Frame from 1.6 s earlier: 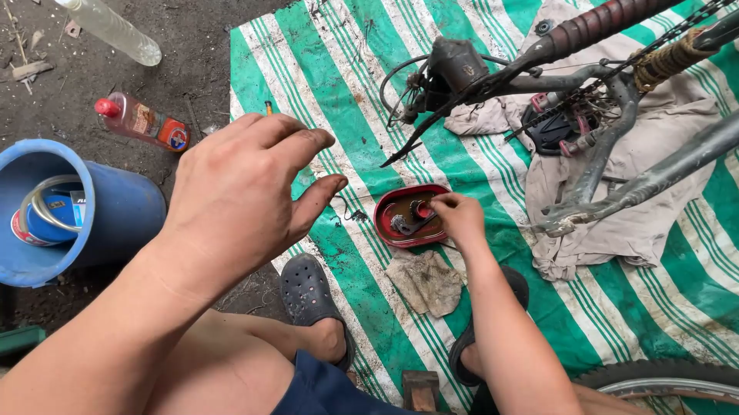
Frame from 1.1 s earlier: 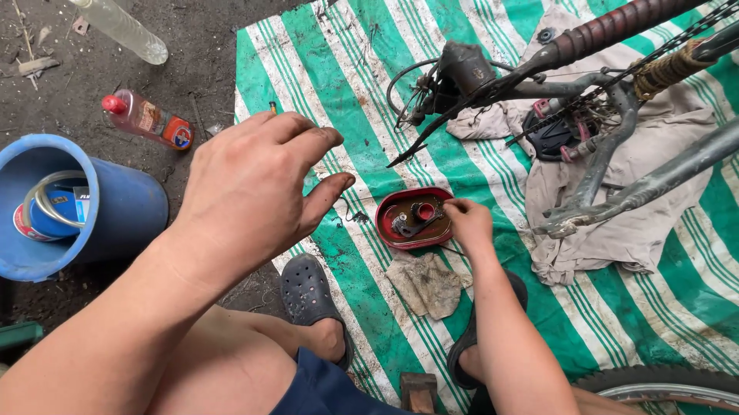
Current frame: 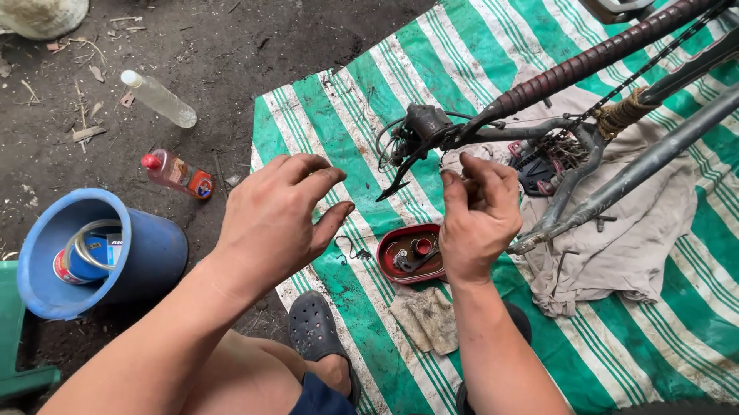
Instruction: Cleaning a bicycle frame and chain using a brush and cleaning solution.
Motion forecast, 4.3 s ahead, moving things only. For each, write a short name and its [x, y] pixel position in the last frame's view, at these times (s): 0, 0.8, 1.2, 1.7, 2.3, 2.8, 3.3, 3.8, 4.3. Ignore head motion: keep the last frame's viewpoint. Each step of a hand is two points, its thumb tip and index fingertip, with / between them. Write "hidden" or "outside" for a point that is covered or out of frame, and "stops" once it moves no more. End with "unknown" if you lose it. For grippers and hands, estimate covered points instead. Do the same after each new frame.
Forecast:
tangled clump of greasy black fibers: [443, 141] [443, 141] [444, 143] [445, 141] [448, 142] [445, 147] [439, 161] [439, 169] [432, 175]
left hand: [350, 203]/[340, 177] [358, 204]/[346, 177] [358, 204]/[346, 178] [357, 201]/[346, 179] [357, 200]/[346, 178] [368, 203]/[364, 189] [429, 187]/[432, 183] [437, 185]/[437, 183] [424, 191]/[422, 184]
right hand: [449, 172]/[466, 159] [444, 178]/[444, 181] [455, 187]/[456, 189] [451, 196]/[452, 201] [464, 202]/[466, 208] [453, 211]/[454, 215] [444, 222]/[443, 228] [444, 236]/[446, 238] [447, 228]/[432, 213]

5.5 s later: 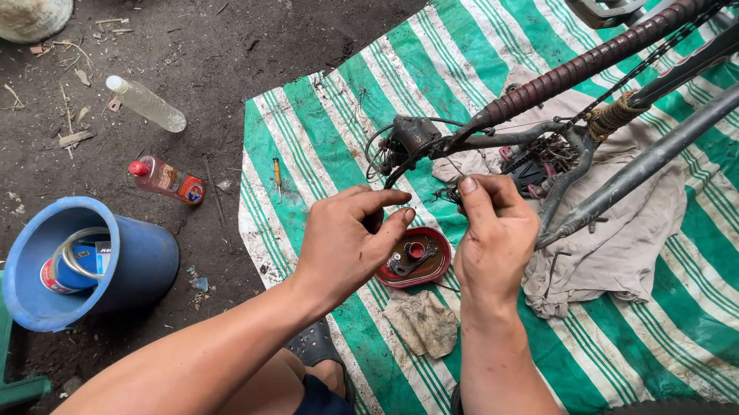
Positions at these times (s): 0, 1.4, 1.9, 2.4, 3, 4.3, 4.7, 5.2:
tangled clump of greasy black fibers: [449, 194] [314, 195] [309, 193] [327, 198] [333, 200] [399, 235] [336, 230] [323, 259]
left hand: [402, 208]/[411, 195] [288, 202]/[294, 200] [286, 202]/[291, 199] [305, 207]/[311, 204] [314, 205]/[319, 204] [378, 266]/[381, 249] [315, 242]/[318, 238] [298, 246]/[302, 239]
right hand: [466, 179]/[467, 181] [389, 249]/[387, 243] [401, 217]/[407, 207] [393, 201]/[400, 196] [405, 215]/[407, 213] [400, 254]/[406, 250] [388, 245]/[385, 240] [380, 256]/[377, 251]

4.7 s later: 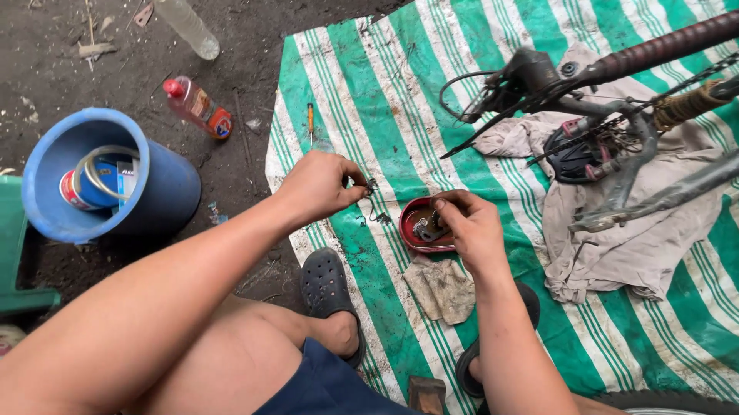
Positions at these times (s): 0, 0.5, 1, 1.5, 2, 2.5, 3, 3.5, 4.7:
tangled clump of greasy black fibers: [369, 187] [353, 215] stops
curled black strand of debris: [378, 216] [378, 216] [362, 209] [339, 198] hidden hidden hidden hidden hidden
left hand: [360, 192]/[361, 188] [337, 195]/[340, 188] [344, 154]/[337, 147] [355, 159]/[349, 149] [352, 162]/[348, 155] [356, 150]/[351, 144] [391, 123]/[395, 106] [470, 97]/[464, 101] [370, 21]/[364, 23]
right hand: [434, 206]/[431, 201] [415, 219]/[411, 213] [372, 248]/[385, 219] [355, 254]/[353, 225] [364, 247]/[382, 218] [355, 252]/[355, 245] [406, 204]/[395, 189] [482, 166]/[516, 128] [516, 145]/[549, 109]

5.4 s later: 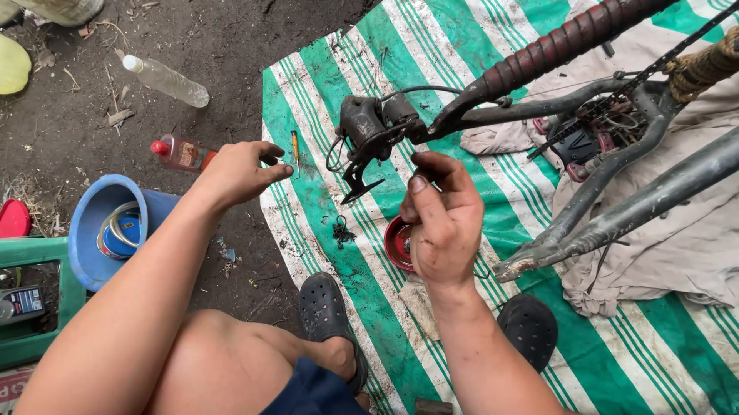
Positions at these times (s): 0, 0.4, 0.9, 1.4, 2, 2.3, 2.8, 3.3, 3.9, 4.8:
black rear derailleur: [368, 129] [368, 129] [368, 129] [368, 129] [368, 129] [380, 118] [388, 114] [373, 117] [376, 122] [387, 144]
left hand: [287, 168]/[278, 153] [280, 166]/[268, 154] [297, 164]/[300, 145] [290, 168]/[295, 146] [354, 208]/[364, 187] [350, 202]/[357, 198] [363, 200]/[363, 201] [359, 192]/[355, 187] [355, 193]/[350, 171] [405, 173]/[393, 156]
right hand: [416, 180]/[419, 156] [419, 181]/[434, 148] [397, 192]/[409, 150] [401, 205]/[399, 166] [398, 202]/[395, 171] [390, 211]/[390, 174] [404, 205]/[406, 169] [411, 208]/[409, 174] [416, 201]/[412, 177] [447, 190]/[445, 170]

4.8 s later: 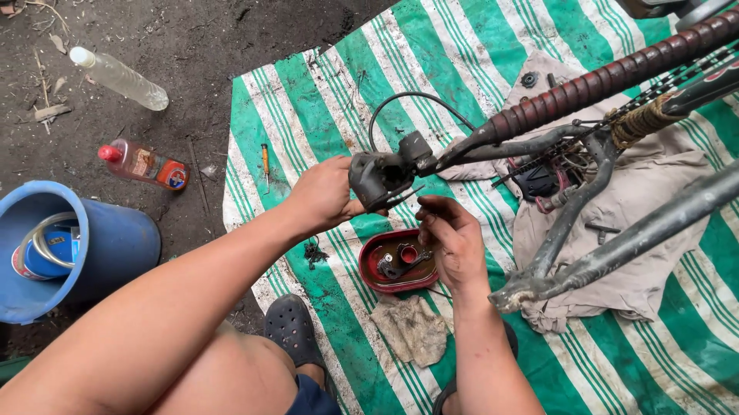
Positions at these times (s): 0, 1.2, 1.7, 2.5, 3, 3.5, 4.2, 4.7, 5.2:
black rear derailleur: [381, 176] [370, 192] [380, 186] [398, 159] [377, 214] [381, 212] [382, 211] [386, 180] [390, 154]
left hand: [389, 202]/[375, 183] [377, 212]/[378, 203] [365, 242]/[379, 232] [337, 221]/[396, 206] [388, 219]/[401, 195] [366, 240]/[397, 208] [378, 237]/[402, 193] [397, 246]/[405, 210] [362, 214]/[370, 212]
right hand: [425, 219]/[423, 199] [434, 198]/[428, 181] [448, 194]/[437, 176] [438, 187]/[425, 174] [440, 186]/[428, 170] [441, 190]/[428, 174] [439, 205]/[432, 179] [419, 237]/[410, 220] [386, 272]/[379, 248]

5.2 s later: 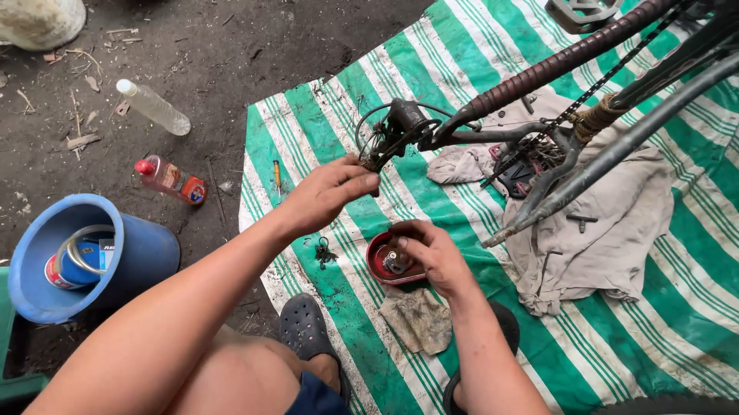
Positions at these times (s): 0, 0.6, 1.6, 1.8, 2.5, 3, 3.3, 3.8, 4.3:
small red-handled brush: [410, 249] [410, 249] [410, 249] [410, 249] [410, 249] [407, 248] [426, 244] [441, 243] [425, 243]
dark metal derailleur cage plate: [395, 263] [395, 263] [395, 263] [395, 263] [395, 263] [395, 263] [395, 263] [411, 261] [396, 258]
left hand: [381, 175]/[383, 185] [348, 122]/[344, 190] [318, 166]/[346, 195] [333, 229]/[332, 228] [337, 241]/[335, 235] [344, 255]/[339, 247] [336, 270]/[332, 262] [400, 265]/[398, 265] [375, 251]/[372, 256]
right hand: [397, 244]/[390, 227] [380, 247]/[372, 233] [441, 237]/[447, 228] [451, 264]/[467, 257] [458, 265]/[465, 254] [405, 264]/[415, 238] [426, 256]/[435, 243] [440, 252]/[449, 245] [424, 257]/[433, 246]

